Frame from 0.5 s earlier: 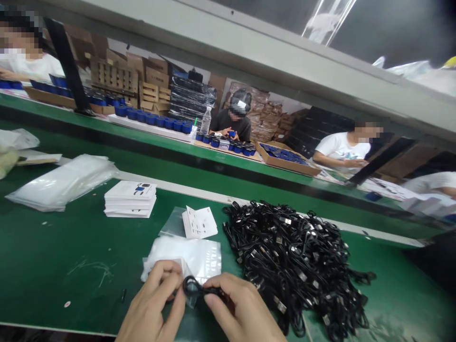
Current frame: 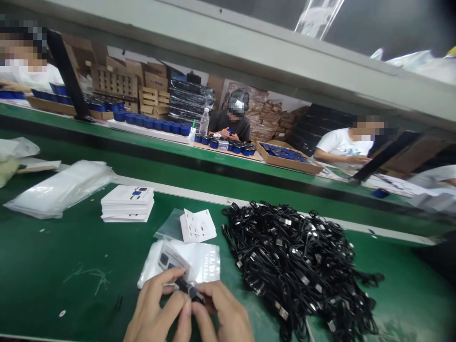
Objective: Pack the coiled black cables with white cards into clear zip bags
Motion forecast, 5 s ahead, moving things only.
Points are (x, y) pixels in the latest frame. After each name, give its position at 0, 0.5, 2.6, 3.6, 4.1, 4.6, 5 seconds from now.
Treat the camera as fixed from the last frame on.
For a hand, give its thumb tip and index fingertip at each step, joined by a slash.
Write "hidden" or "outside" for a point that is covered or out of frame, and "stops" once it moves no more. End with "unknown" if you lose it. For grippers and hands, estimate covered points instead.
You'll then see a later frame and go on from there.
clear zip bag with white card: (177, 268) (190, 303) (192, 319) (190, 325) hidden hidden hidden
coiled black cable: (191, 290) (195, 315) (192, 321) (192, 331) hidden hidden hidden
right hand: (198, 302)/(188, 295) (196, 307)/(199, 323) (206, 298)/(202, 312) (198, 305)/(194, 317) (185, 285)/(183, 262) (185, 284)/(176, 275) (181, 285)/(174, 274)

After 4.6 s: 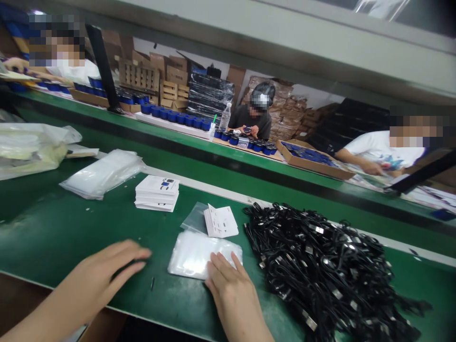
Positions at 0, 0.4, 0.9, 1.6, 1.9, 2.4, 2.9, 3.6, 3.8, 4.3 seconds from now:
empty clear zip bag: (196, 219) (195, 217) (195, 295) (188, 214) stops
clear zip bag: hidden hidden hidden (211, 286) (212, 277) (213, 273) (193, 266) (194, 235) (190, 224) (213, 244)
white printed card: hidden hidden hidden hidden (225, 220) (225, 220) (215, 222) (201, 296) (198, 301) (221, 278)
left hand: (144, 270)/(150, 262) (186, 211)/(187, 214) (209, 266)/(215, 273) (219, 279)/(216, 291) (211, 282)/(205, 299) (205, 284)/(199, 306) (192, 278)/(183, 298) (191, 240)/(188, 256) (187, 240)/(186, 253) (210, 268)/(209, 278)
right hand: (211, 276)/(202, 266) (207, 276)/(200, 264) (224, 293)/(219, 308) (212, 292)/(208, 300) (220, 290)/(212, 293) (238, 271)/(233, 287) (208, 213)/(220, 203) (208, 284)/(203, 282) (199, 297)/(213, 265) (232, 289)/(222, 292)

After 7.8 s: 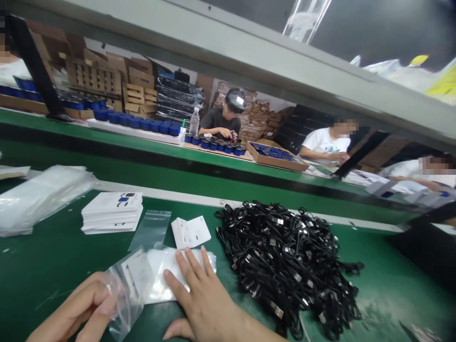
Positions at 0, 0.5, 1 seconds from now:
coiled black cable: hidden (222, 218) (190, 289)
right hand: outside/(164, 274) (217, 240)/(220, 247) (203, 282)/(192, 272)

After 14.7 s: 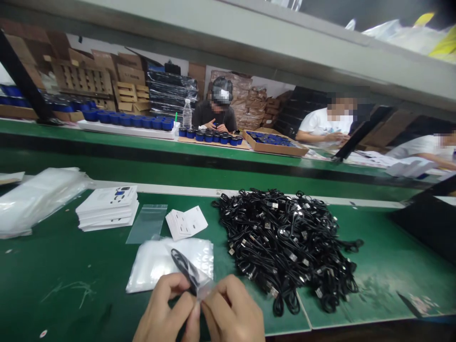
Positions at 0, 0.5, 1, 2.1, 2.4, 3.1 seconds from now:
clear zip bag with white card: (192, 272) (192, 275) (196, 279) (194, 294) (190, 308) (186, 305)
coiled black cable: (187, 271) (192, 275) (199, 282) (193, 293) (193, 306) (180, 304)
right hand: (212, 290)/(209, 305) (207, 298)/(189, 301) (204, 296)/(195, 301) (206, 297)/(208, 306) (213, 309)/(218, 318) (204, 298)/(197, 305)

